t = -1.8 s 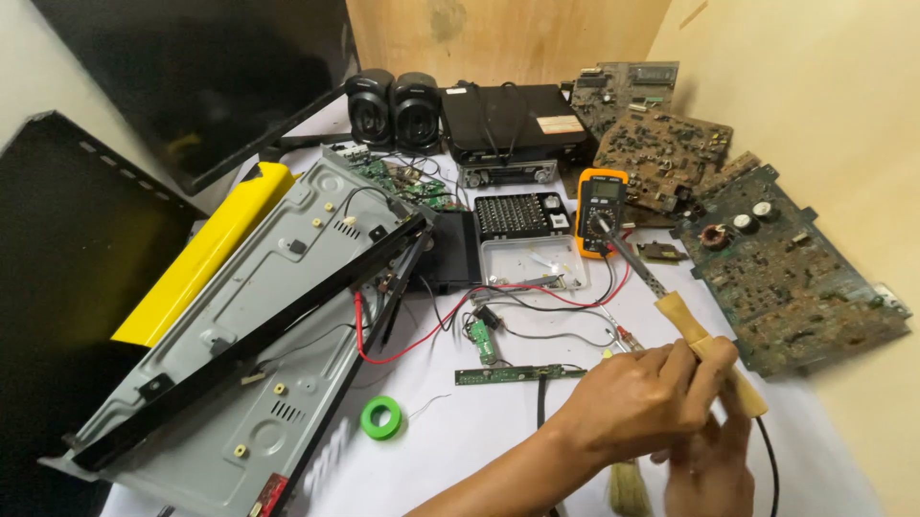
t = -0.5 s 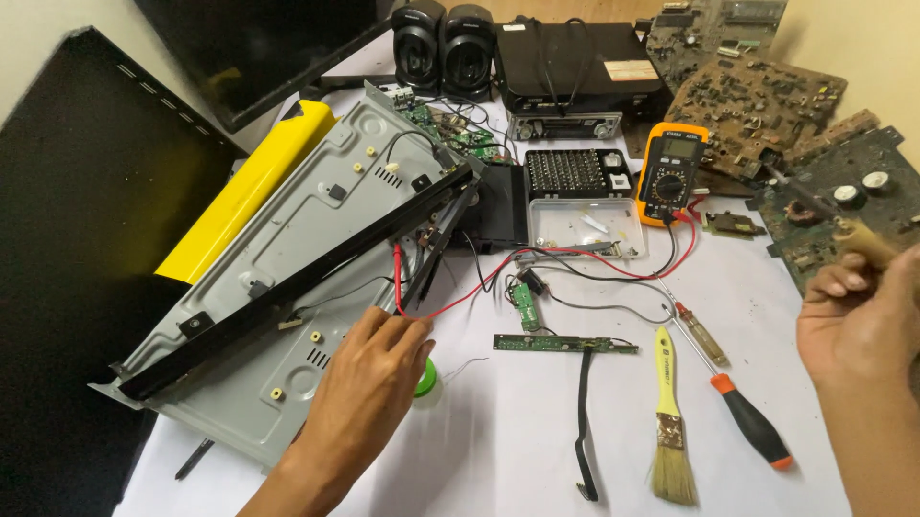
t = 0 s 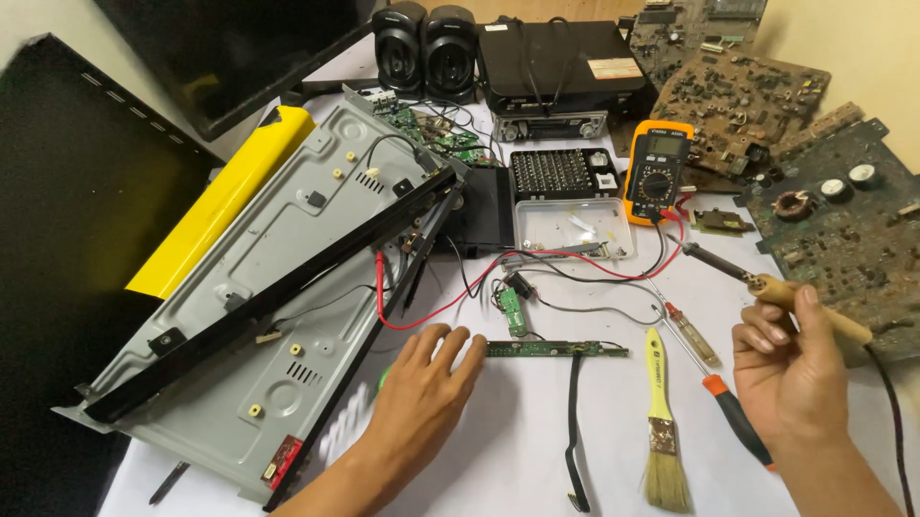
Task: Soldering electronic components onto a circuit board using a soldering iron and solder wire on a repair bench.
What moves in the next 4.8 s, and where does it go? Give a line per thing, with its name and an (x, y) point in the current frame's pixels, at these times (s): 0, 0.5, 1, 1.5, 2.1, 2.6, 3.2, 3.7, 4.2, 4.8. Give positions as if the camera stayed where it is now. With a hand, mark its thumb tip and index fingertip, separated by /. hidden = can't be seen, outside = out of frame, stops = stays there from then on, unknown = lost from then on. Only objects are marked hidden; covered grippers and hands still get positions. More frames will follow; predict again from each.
wooden-handled soldering iron: (773, 292) (752, 296) (747, 300) (751, 301) (814, 276) (813, 262) (768, 279) (741, 295) (733, 301) (667, 327)
long narrow green circuit board with ribbon cable: (555, 349) (551, 350) (560, 378) (558, 381) (554, 381) (561, 368) (564, 355) (571, 364) stops
left hand: (449, 362)/(475, 342) (483, 345)/(494, 348) (486, 360)/(486, 361) (500, 369)/(500, 362) (501, 373)/(497, 368) (496, 358)/(503, 364) (500, 345)/(501, 359) (507, 354)/(512, 359) stops
right hand: (805, 291)/(790, 301) (781, 295)/(770, 299) (779, 300)/(770, 306) (781, 302)/(769, 304) (876, 290)/(829, 279) (853, 288)/(838, 274) (750, 332)/(753, 317) (722, 349)/(725, 336) (652, 375)/(711, 338) (619, 396)/(656, 365)

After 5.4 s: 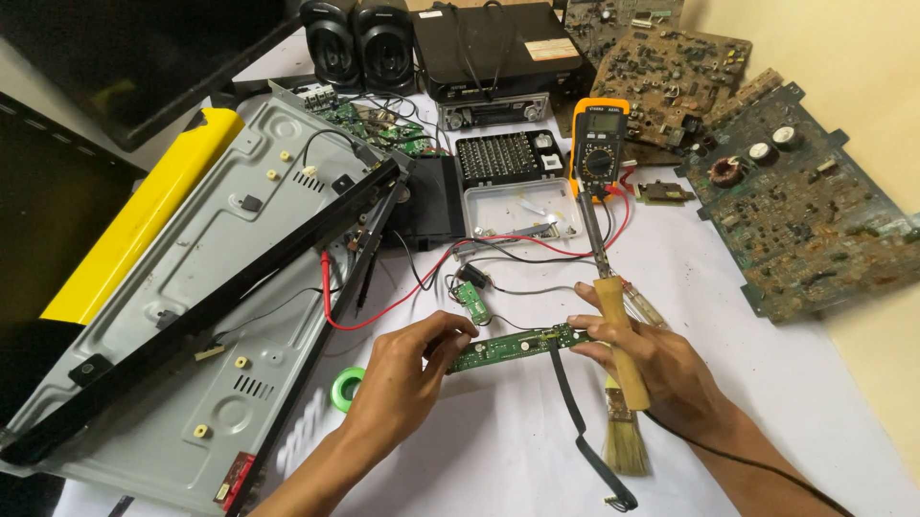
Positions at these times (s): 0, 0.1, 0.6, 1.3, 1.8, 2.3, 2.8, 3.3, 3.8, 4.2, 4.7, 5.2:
wooden-handled soldering iron: (611, 296) (611, 296) (616, 287) (601, 305) (596, 313) (593, 313) (593, 313) (586, 315) stops
long narrow green circuit board with ribbon cable: (517, 345) (516, 345) (518, 336) (527, 351) (524, 364) (525, 358) (526, 359) (524, 359) (525, 358) (519, 359) stops
yellow-handled paintbrush: (617, 392) (617, 392) (616, 386) (487, 402) (487, 404) (487, 404) (487, 404) (487, 404) (487, 404) (487, 404) (467, 461) (448, 514)
left hand: (462, 339)/(470, 344) (463, 335)/(467, 340) (591, 462)/(635, 450) (489, 479)/(507, 458) (463, 436)/(482, 405) (437, 394)/(469, 365) (439, 392)/(468, 367) (434, 392)/(464, 367) (435, 399)/(459, 371) (480, 455)/(505, 438) unknown
right hand: (577, 356)/(594, 331) (577, 357)/(594, 327) (595, 369)/(595, 321) (579, 377)/(589, 332) (577, 382)/(580, 339) (579, 375)/(582, 341) (579, 380)/(582, 343) (576, 378)/(575, 343) (576, 376)/(576, 343) (577, 376)/(576, 342) (577, 374)/(576, 339) (575, 373)/(571, 345)

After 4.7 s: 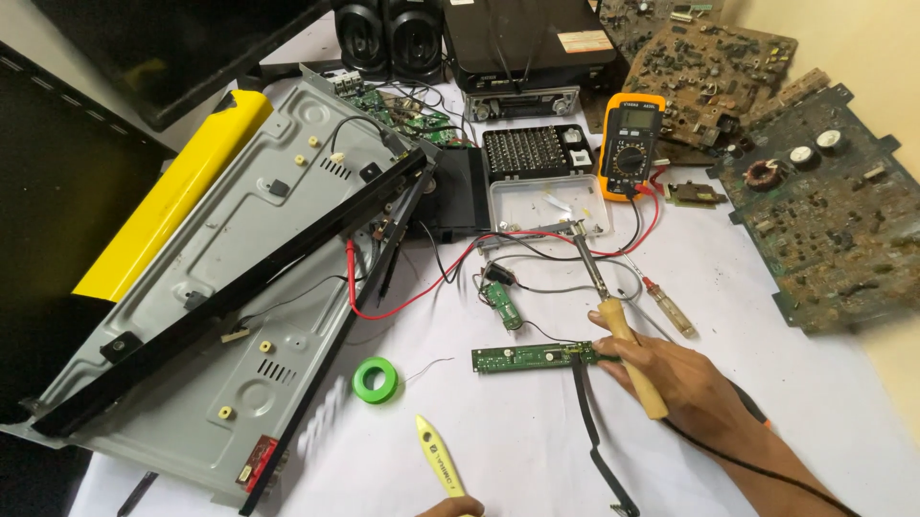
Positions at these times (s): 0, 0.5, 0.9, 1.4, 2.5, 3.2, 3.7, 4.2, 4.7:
wooden-handled soldering iron: (612, 314) (613, 318) (687, 306) (715, 283) (639, 339) (636, 341) stops
yellow-handled paintbrush: (491, 454) (470, 507) stops
right hand: (604, 374)/(607, 339) (602, 373)/(602, 345) (705, 358)/(692, 324) (747, 280)/(729, 280) (664, 323)/(652, 332) (659, 324)/(650, 335) (661, 321)/(648, 333) (656, 323)/(647, 333) (654, 322)/(643, 333)

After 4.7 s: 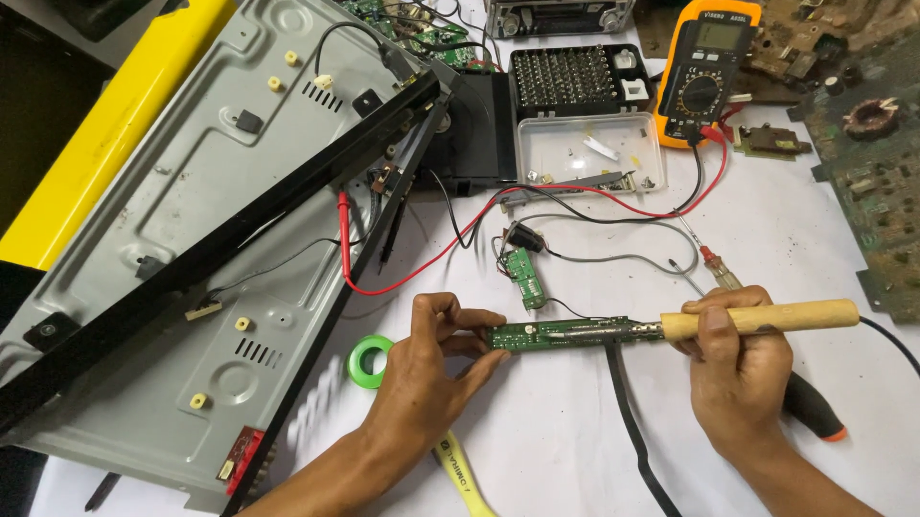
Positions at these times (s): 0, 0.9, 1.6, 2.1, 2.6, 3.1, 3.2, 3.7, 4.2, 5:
wooden-handled soldering iron: (681, 326) (697, 314) (721, 323) (735, 326) (703, 373) (682, 377) (680, 377) (671, 376) stops
green spool of solder wire: (372, 360) (372, 360) (372, 360) (383, 356) (425, 373) (452, 391) stops
left hand: (503, 358)/(456, 326) (500, 358)/(471, 322) (417, 366)/(431, 326) (378, 367)/(404, 358) (463, 369)/(464, 362) (476, 365)/(468, 373) stops
right hand: (714, 308)/(696, 318) (737, 299)/(712, 305) (761, 314)/(747, 314) (773, 322)/(759, 319) (740, 374)/(745, 363) (711, 380)/(720, 371) (706, 382)/(714, 372) (696, 387)/(711, 375) stops

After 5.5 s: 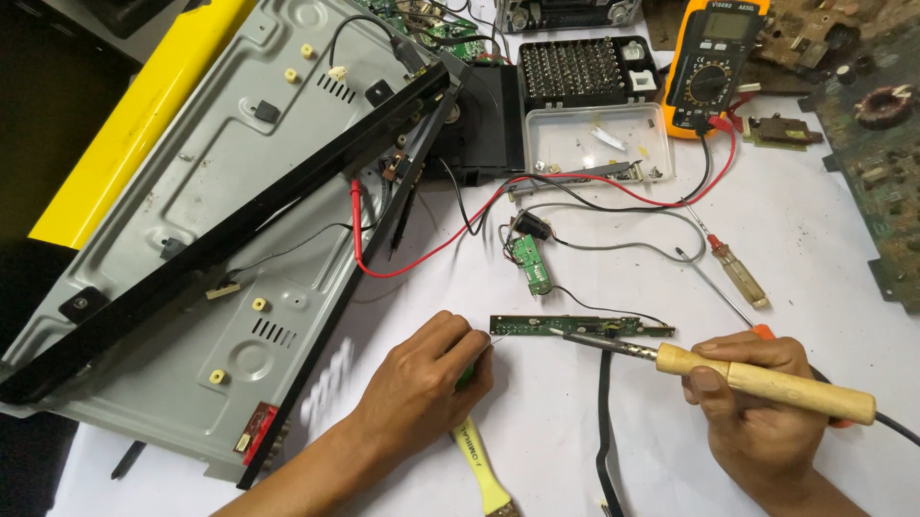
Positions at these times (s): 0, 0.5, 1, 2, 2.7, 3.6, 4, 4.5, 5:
wooden-handled soldering iron: (676, 360) (676, 360) (675, 360) (676, 358) (713, 357) (812, 334) (700, 377) (672, 370) (663, 371)
green spool of solder wire: (463, 372) (463, 373) (463, 374) (465, 372) (457, 374) (425, 360) (443, 375) (449, 372) (453, 373)
left hand: (481, 346)/(474, 359) (481, 345)/(474, 358) (482, 347)/(474, 360) (482, 346)/(472, 360) (487, 349)/(485, 350) (473, 336)/(471, 332) (489, 344)/(487, 339) stops
right hand: (703, 367)/(722, 356) (703, 368)/(721, 354) (702, 367)/(720, 355) (702, 366)/(717, 351) (752, 360)/(756, 351) (861, 335)/(843, 344) (719, 372)/(741, 379) (706, 391)/(702, 384) (673, 377)/(687, 395)

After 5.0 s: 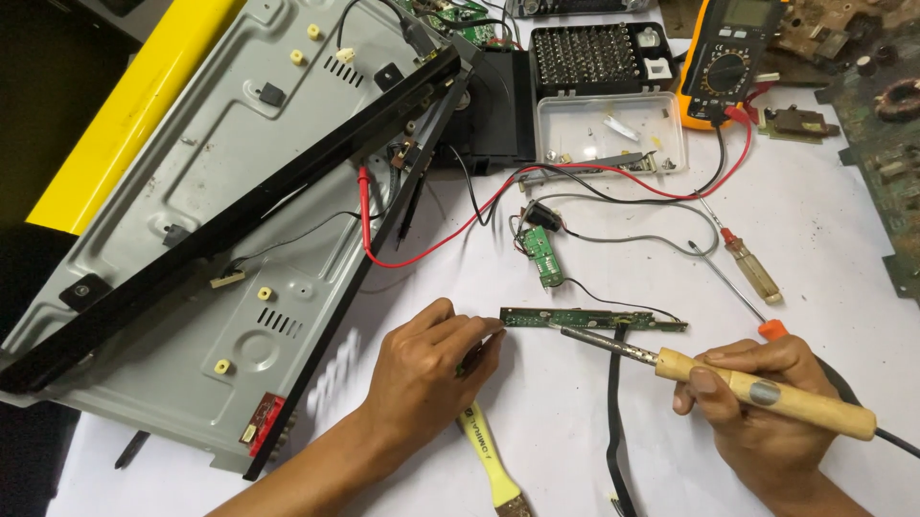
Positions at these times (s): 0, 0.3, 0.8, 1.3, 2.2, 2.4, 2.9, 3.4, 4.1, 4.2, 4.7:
right hand: (687, 373)/(700, 391) (686, 375)/(695, 391) (683, 368)/(694, 390) (685, 369)/(710, 368) (690, 377)/(716, 369) (689, 376)/(710, 368) (685, 374)/(703, 368) (688, 373)/(717, 369) stops

